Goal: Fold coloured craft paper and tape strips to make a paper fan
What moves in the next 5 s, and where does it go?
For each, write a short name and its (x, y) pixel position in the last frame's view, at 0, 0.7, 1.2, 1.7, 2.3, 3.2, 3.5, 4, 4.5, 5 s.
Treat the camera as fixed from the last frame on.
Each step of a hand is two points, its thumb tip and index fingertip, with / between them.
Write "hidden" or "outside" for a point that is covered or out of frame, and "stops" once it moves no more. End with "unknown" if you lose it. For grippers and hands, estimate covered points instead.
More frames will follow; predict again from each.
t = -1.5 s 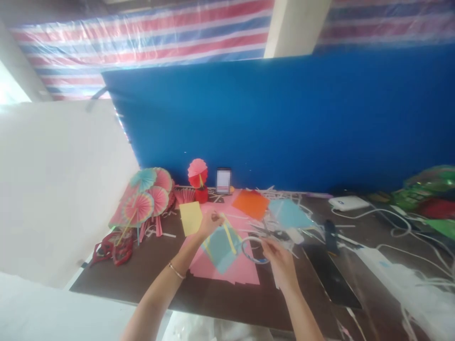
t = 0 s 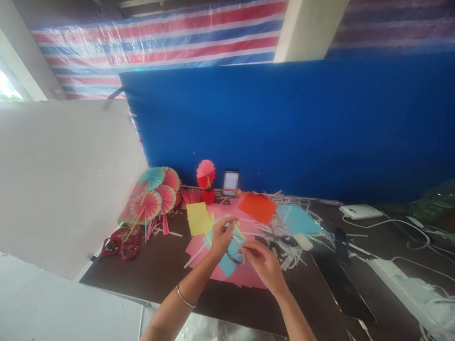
roll of double-sided tape: (237, 252) (231, 260) (231, 260) (235, 256) (231, 260) (236, 256) (241, 256) (248, 249) stops
left hand: (235, 221)/(239, 219) (244, 230)/(250, 230) (242, 225)/(247, 225) (240, 222)/(243, 220) (240, 225)/(245, 224) (236, 223)/(237, 219) (236, 222)/(235, 217) (240, 228)/(246, 226) (239, 235)/(247, 229) (240, 234)/(246, 228)
right hand: (244, 249)/(242, 247) (240, 259)/(240, 262) (240, 257)/(238, 259) (244, 254)/(242, 256) (240, 257)/(240, 260) (242, 256)/(241, 251) (247, 253)/(244, 249) (243, 234)/(243, 234) stops

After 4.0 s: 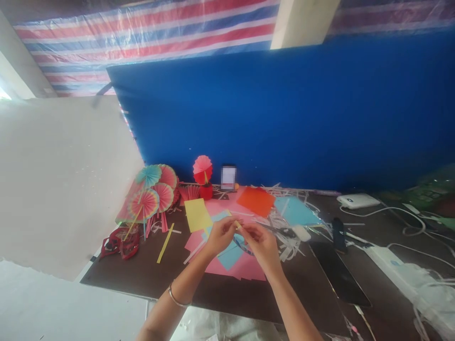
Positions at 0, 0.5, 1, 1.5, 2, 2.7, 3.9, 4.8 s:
roll of double-sided tape: (245, 242) (245, 243) (244, 245) (239, 240) (242, 241) (235, 238) (237, 241) (235, 243)
narrow yellow paper strip: (237, 225) (236, 225) (235, 225) (234, 224) (231, 222) (228, 221) (229, 227) (226, 227)
left hand: (237, 223)/(243, 220) (236, 229)/(244, 223) (238, 228)/(244, 222) (226, 213)/(229, 210) (223, 210)/(227, 209) (221, 210)/(223, 207) (224, 217)/(229, 228) (227, 228)/(226, 232)
right hand: (240, 228)/(241, 228) (240, 227)/(241, 227) (239, 228)/(240, 228) (240, 232)/(237, 229) (240, 234)/(230, 227) (236, 233)/(227, 228) stops

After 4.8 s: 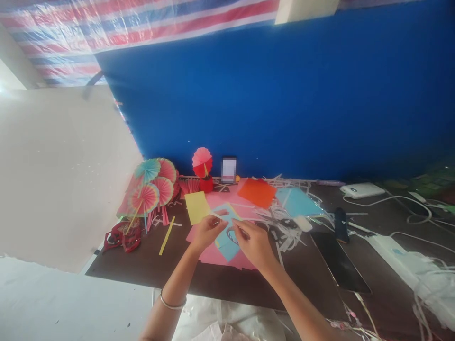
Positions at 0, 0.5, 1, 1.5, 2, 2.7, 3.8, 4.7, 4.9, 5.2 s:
roll of double-sided tape: (235, 235) (244, 231) (245, 226) (247, 225) (249, 223) (250, 223) hidden hidden hidden hidden
narrow yellow paper strip: (226, 220) (234, 214) (234, 213) (235, 213) (236, 214) (233, 221) hidden (234, 213) stops
left hand: (228, 221)/(227, 224) (226, 223)/(230, 222) (226, 225)/(231, 237) (225, 225)/(229, 240) (225, 226)/(230, 239) (224, 227)/(228, 239) (222, 220)/(226, 226) (226, 214)/(227, 223) (225, 213)/(229, 227) (227, 210)/(230, 222)
right hand: (235, 225)/(229, 223) (240, 221)/(235, 224) (241, 217)/(237, 221) unknown

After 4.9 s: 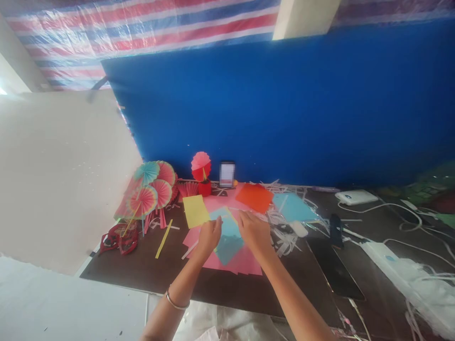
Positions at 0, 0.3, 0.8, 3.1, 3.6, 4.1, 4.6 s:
narrow yellow paper strip: (232, 217) (231, 217) (232, 217) (232, 236) (222, 236) (220, 240) (221, 230)
left hand: (222, 216)/(226, 231) (224, 213)/(227, 226) (226, 206)/(229, 214) (222, 218)/(223, 220) (209, 217)/(211, 213) (207, 231)/(212, 222) (211, 226)/(212, 217)
right hand: (244, 216)/(240, 217) (243, 217)/(239, 219) (241, 218)/(237, 217) (236, 224)/(233, 225) (224, 225)/(222, 226) (221, 227)/(219, 230) (225, 224)/(223, 226)

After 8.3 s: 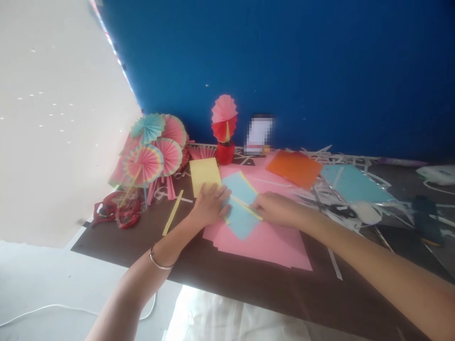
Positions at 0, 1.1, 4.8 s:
narrow yellow paper strip: (246, 207) (243, 204) (258, 210)
left hand: (230, 204)/(232, 190) (230, 205)/(231, 190) (259, 218)/(256, 201)

